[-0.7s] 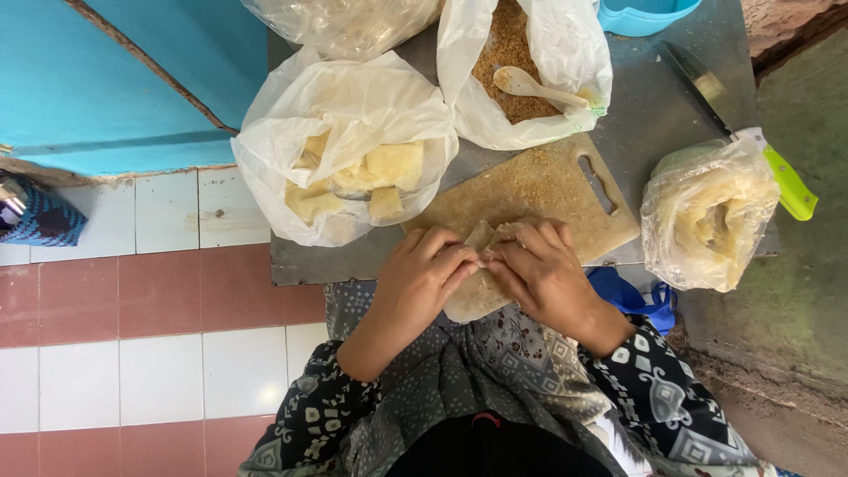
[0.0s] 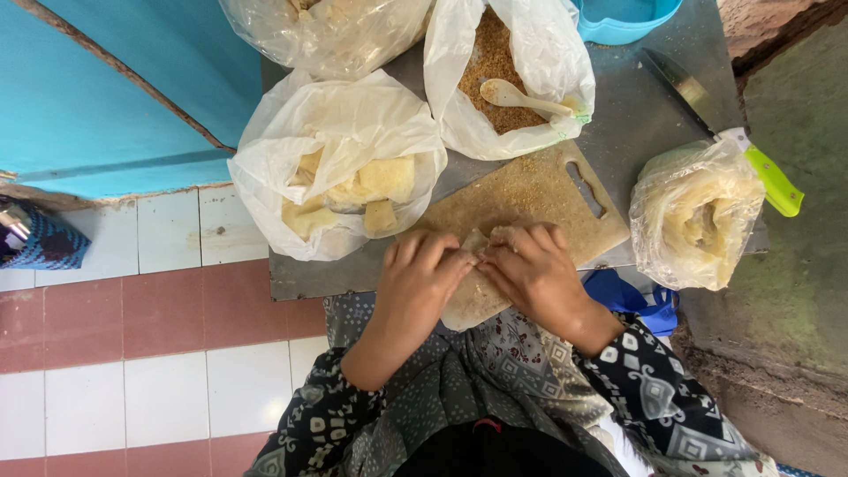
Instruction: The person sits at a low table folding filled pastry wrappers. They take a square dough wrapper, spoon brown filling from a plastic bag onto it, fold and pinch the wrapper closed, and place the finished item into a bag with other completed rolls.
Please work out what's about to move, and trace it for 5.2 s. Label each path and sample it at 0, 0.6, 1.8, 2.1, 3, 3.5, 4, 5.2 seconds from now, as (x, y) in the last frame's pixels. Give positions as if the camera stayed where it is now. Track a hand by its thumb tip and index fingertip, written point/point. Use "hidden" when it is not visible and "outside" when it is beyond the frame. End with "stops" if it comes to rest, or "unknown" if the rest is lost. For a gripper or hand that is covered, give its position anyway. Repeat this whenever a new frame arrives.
rolled filled pastry: (474, 245) (471, 255) (349, 1) hidden hidden hidden hidden hidden
flat triangular dough wrapper: hidden hidden (374, 203) (362, 202) (475, 261) (473, 256) (469, 268) (461, 265)
left hand: (465, 271)/(464, 256) (469, 270)/(456, 227) (378, 224)/(367, 198) (361, 199)/(357, 193) (473, 256)/(468, 218) (457, 270)/(471, 262) (431, 288)/(424, 266) (452, 267)/(438, 250)
right hand: (485, 273)/(485, 250) (483, 275)/(481, 235) (384, 34)/outside unknown

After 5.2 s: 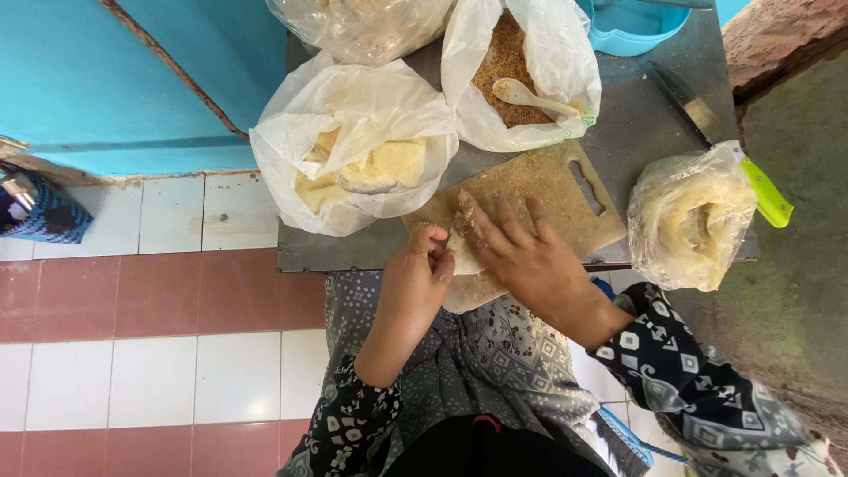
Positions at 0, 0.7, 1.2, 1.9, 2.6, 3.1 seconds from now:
white plastic spoon: (529, 98) (529, 98) (529, 98) (529, 98) (505, 82) (535, 106)
left hand: (453, 254)/(440, 237) (442, 258)/(431, 249) (434, 266)/(421, 255) (450, 254)/(440, 256) (442, 256)/(437, 250) (442, 258)/(437, 251)
right hand: (499, 263)/(470, 226) (563, 260)/(540, 217) (624, 308)/(655, 259) (636, 229)/(660, 194) (529, 77)/(535, 31) (575, 108)/(610, 72)

